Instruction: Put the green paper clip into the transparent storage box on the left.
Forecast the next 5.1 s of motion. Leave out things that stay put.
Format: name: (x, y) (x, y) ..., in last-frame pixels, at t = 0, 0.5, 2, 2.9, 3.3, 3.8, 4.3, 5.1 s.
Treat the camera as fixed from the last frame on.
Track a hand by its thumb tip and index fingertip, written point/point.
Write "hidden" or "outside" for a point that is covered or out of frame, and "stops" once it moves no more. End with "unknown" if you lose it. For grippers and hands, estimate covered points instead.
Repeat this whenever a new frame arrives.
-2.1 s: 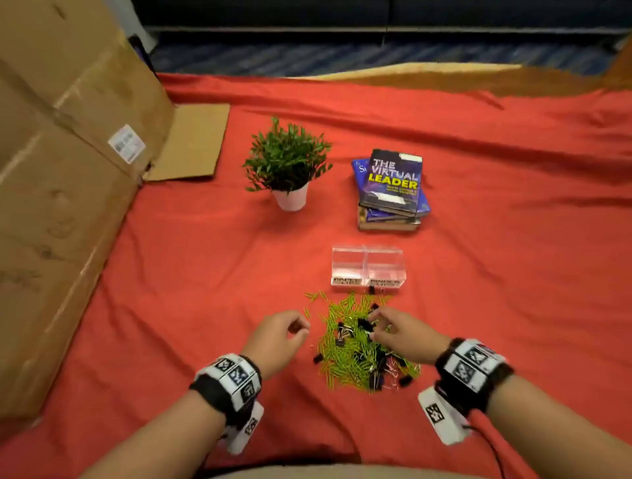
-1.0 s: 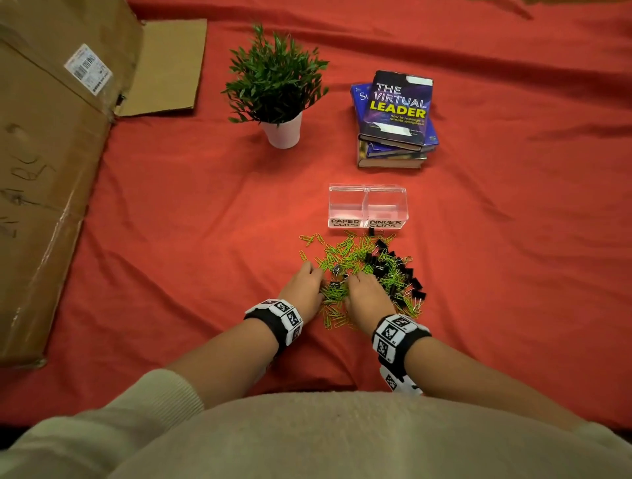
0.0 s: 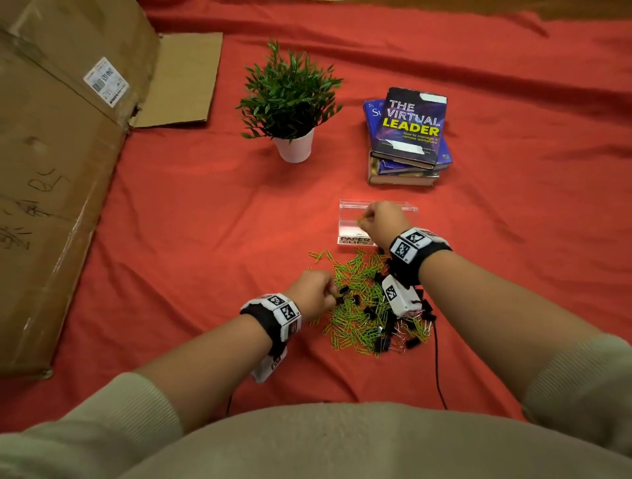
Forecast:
bunch of green paper clips: hidden hidden hidden hidden hidden (366, 259) (363, 203) hidden
left hand: (329, 299)/(333, 295) (346, 225)/(354, 224) (318, 292)/(318, 293) (330, 287)/(327, 276) (320, 283)/(325, 276) (354, 223)/(356, 221) (320, 243)/(325, 240) (314, 271)/(332, 250)
right hand: (362, 221)/(365, 221) (372, 296)/(367, 290) (350, 310)/(347, 305) (361, 261)/(345, 254) (375, 280)/(359, 265) (364, 266)/(365, 264) (362, 212)/(363, 208) (342, 282)/(339, 269)

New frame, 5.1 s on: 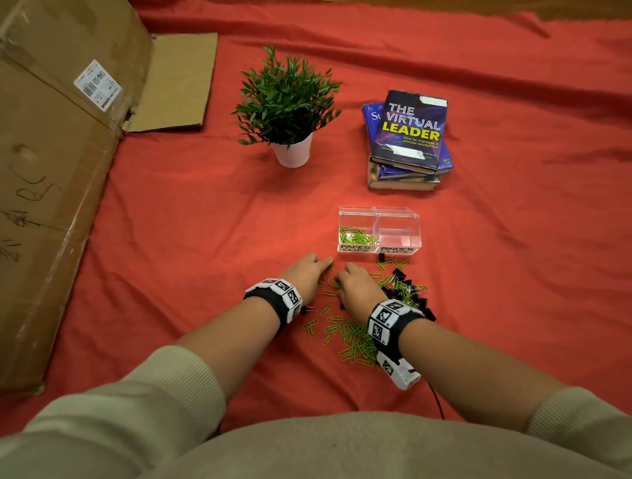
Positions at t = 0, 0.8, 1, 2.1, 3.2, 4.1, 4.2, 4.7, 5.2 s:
bunch of green paper clips: hidden hidden hidden hidden hidden hidden hidden (348, 319) (363, 270)
left hand: (314, 280)/(331, 257) (310, 274)/(314, 271) (312, 276)/(315, 270) (307, 283)/(317, 272) (358, 236)/(364, 226) (342, 325)/(334, 301) (340, 323)/(333, 307) (332, 316)/(328, 311) (323, 304)/(322, 300)
right hand: (343, 291)/(339, 277) (358, 222)/(359, 218) (359, 227)/(358, 221) (376, 279)/(373, 282) (370, 305)/(367, 297) (349, 329)/(351, 306) (348, 342)/(349, 305) (356, 321)/(357, 314) (364, 273)/(363, 276)

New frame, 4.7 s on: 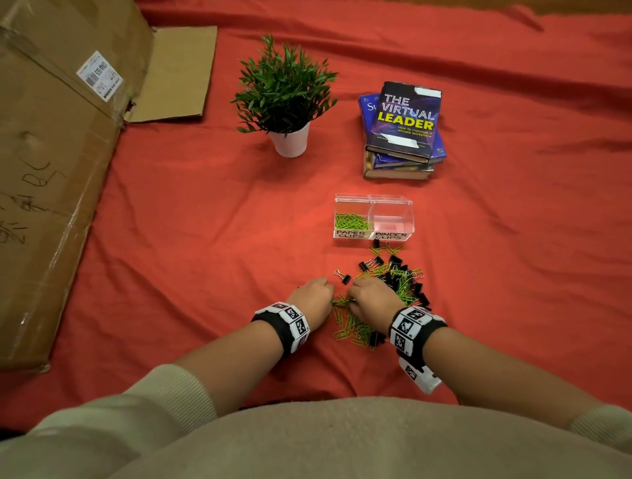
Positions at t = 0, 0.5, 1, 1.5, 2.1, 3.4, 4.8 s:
bunch of green paper clips: (343, 301) (357, 252) hidden hidden hidden hidden hidden
bunch of green paper clips: hidden (327, 290) (329, 255) hidden hidden hidden hidden
left hand: (328, 298)/(324, 294) (319, 287)/(318, 284) (324, 255)/(327, 254) (345, 222)/(351, 214) (313, 308)/(317, 294) (307, 299)/(307, 294) (322, 296)/(318, 286)
right hand: (351, 303)/(352, 297) (358, 256)/(357, 258) (357, 283)/(365, 285) (372, 241)/(370, 241) (344, 261)/(342, 255) (350, 250)/(351, 251) (361, 285)/(352, 284)

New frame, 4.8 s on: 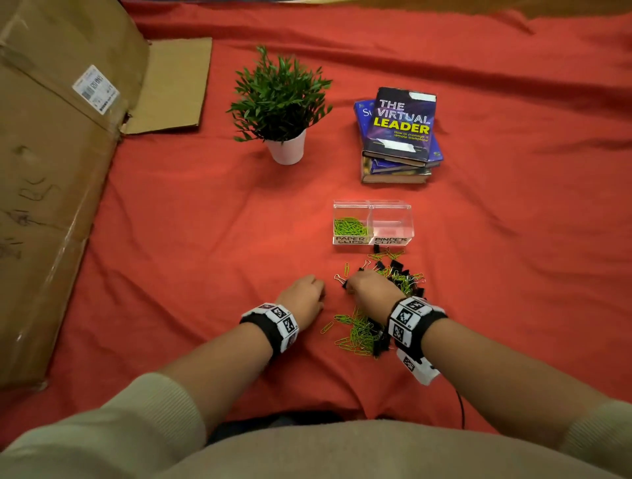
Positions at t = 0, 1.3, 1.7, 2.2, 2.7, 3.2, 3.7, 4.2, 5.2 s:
left hand: (323, 304)/(319, 293) (305, 315)/(305, 307) (333, 252)/(333, 251) (353, 258)/(353, 255) (352, 349)/(343, 318) (347, 333)/(342, 317) (357, 332)/(349, 310) (345, 322)/(345, 315) (347, 211)/(343, 210)
right hand: (362, 292)/(353, 290) (357, 223)/(354, 220) (364, 296)/(360, 298) (366, 320)/(364, 305) (362, 338)/(359, 321) (363, 310)/(365, 311) (370, 297)/(368, 295) (362, 294)/(362, 298) (366, 267)/(371, 275)

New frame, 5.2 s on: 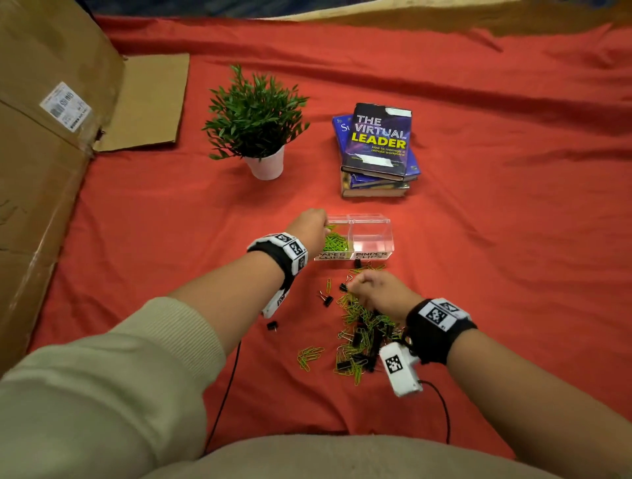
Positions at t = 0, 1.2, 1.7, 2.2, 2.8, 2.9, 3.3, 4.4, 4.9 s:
bunch of green paper clips: (309, 357) (317, 355) (317, 345) (314, 346) (312, 322) (316, 297) hidden hidden hidden
left hand: (327, 228)/(323, 226) (316, 354)/(313, 337) (316, 351)/(312, 331) (314, 347)/(308, 337) (314, 309)/(311, 307) (317, 285)/(313, 286) (333, 221)/(325, 223) (329, 282)/(324, 273) (317, 309)/(321, 305)
right hand: (347, 285)/(352, 293) (353, 339)/(346, 333) (349, 322)/(346, 306) (346, 318)/(347, 317) (333, 229)/(334, 229) (337, 231)/(335, 228) (355, 293)/(346, 278) (355, 288)/(350, 287) (350, 293)/(348, 298)

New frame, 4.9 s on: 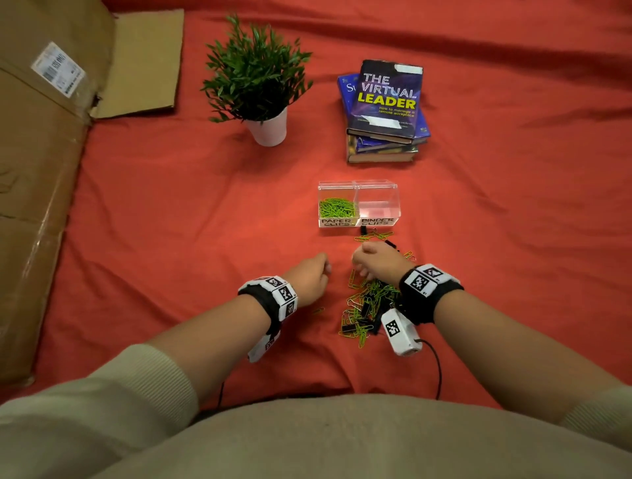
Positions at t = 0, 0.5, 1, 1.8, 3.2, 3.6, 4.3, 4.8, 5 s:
bunch of green paper clips: hidden hidden hidden hidden (359, 259) (351, 204) hidden hidden hidden
left hand: (323, 274)/(327, 271) (321, 309)/(318, 305) (319, 283)/(326, 280) (360, 303)/(354, 293) (329, 293)/(323, 285) (323, 286)/(323, 286) (332, 201)/(339, 197) (338, 308)/(341, 295) (343, 308)/(350, 296)
right hand: (356, 258)/(353, 264) (351, 286)/(355, 276) (352, 276)/(353, 281) (379, 286)/(369, 272) (357, 260)/(360, 264) (349, 198)/(350, 207) (376, 290)/(364, 291) (376, 289)/(365, 287) (364, 305)/(376, 289)

